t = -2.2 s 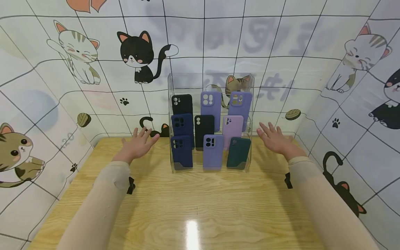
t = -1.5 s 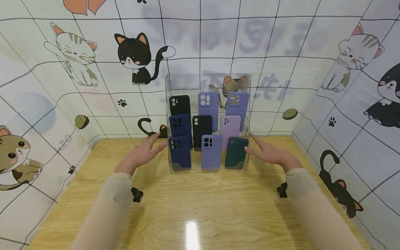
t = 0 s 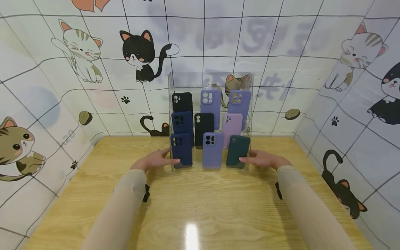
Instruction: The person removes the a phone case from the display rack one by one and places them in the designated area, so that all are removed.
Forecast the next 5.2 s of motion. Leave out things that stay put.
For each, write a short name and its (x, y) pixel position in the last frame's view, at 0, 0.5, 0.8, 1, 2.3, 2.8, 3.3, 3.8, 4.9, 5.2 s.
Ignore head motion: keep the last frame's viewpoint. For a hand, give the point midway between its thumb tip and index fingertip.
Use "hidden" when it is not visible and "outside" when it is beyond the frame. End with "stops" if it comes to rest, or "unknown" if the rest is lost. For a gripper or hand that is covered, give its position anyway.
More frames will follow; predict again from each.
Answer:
dark green phone case: (238, 151) (238, 151) (238, 151) (238, 151) (239, 151) (233, 153) (234, 150) (224, 143) (183, 184) (179, 190)

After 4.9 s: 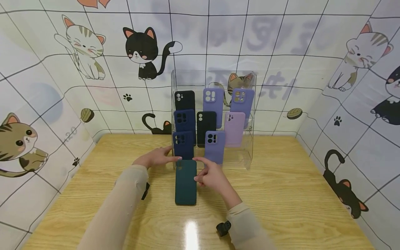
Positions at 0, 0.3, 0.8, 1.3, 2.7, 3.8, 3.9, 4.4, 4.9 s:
dark green phone case: (186, 183) (181, 188) (173, 191) (170, 189) stops
right hand: (196, 168) (191, 173) (184, 177) (181, 177) (223, 138) (224, 142) (224, 143) (227, 144) (227, 141)

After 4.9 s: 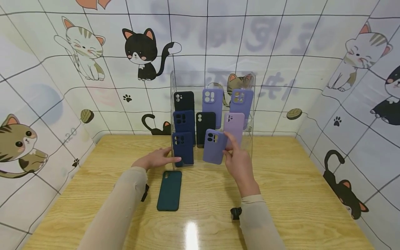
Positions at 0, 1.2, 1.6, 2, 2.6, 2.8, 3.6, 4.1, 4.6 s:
lavender purple phone case: (215, 147) (195, 188) (194, 194) (194, 193) (193, 191) stops
right hand: (227, 142) (205, 174) (203, 180) (205, 182) (205, 182) (204, 182) (206, 172) (203, 155) (192, 137)

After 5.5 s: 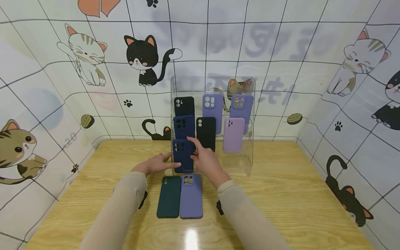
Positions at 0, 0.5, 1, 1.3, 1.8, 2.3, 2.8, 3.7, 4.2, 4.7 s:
navy blue phone case: (183, 156) (184, 156) (183, 157) (184, 157) (188, 144) (209, 164) (217, 192) (214, 196) stops
right hand: (192, 147) (193, 147) (193, 149) (194, 149) (199, 136) (219, 150) (226, 177) (223, 183) (224, 185) (227, 178)

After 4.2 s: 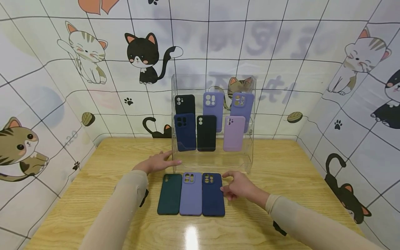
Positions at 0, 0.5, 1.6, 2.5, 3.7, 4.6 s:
right hand: (224, 183) (227, 176) (236, 134) (245, 122) (244, 127) (248, 126)

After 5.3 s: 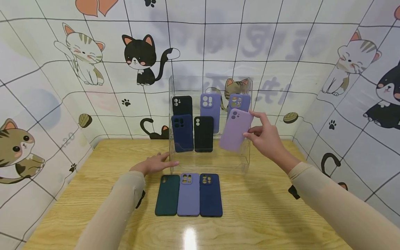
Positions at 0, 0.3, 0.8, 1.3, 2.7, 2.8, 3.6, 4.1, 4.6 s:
light pink phone case: (236, 131) (238, 144) (235, 173) (235, 188) (232, 195) stops
right hand: (249, 123) (251, 134) (244, 161) (242, 175) (240, 185) (241, 185) (237, 169) (231, 140) (218, 123)

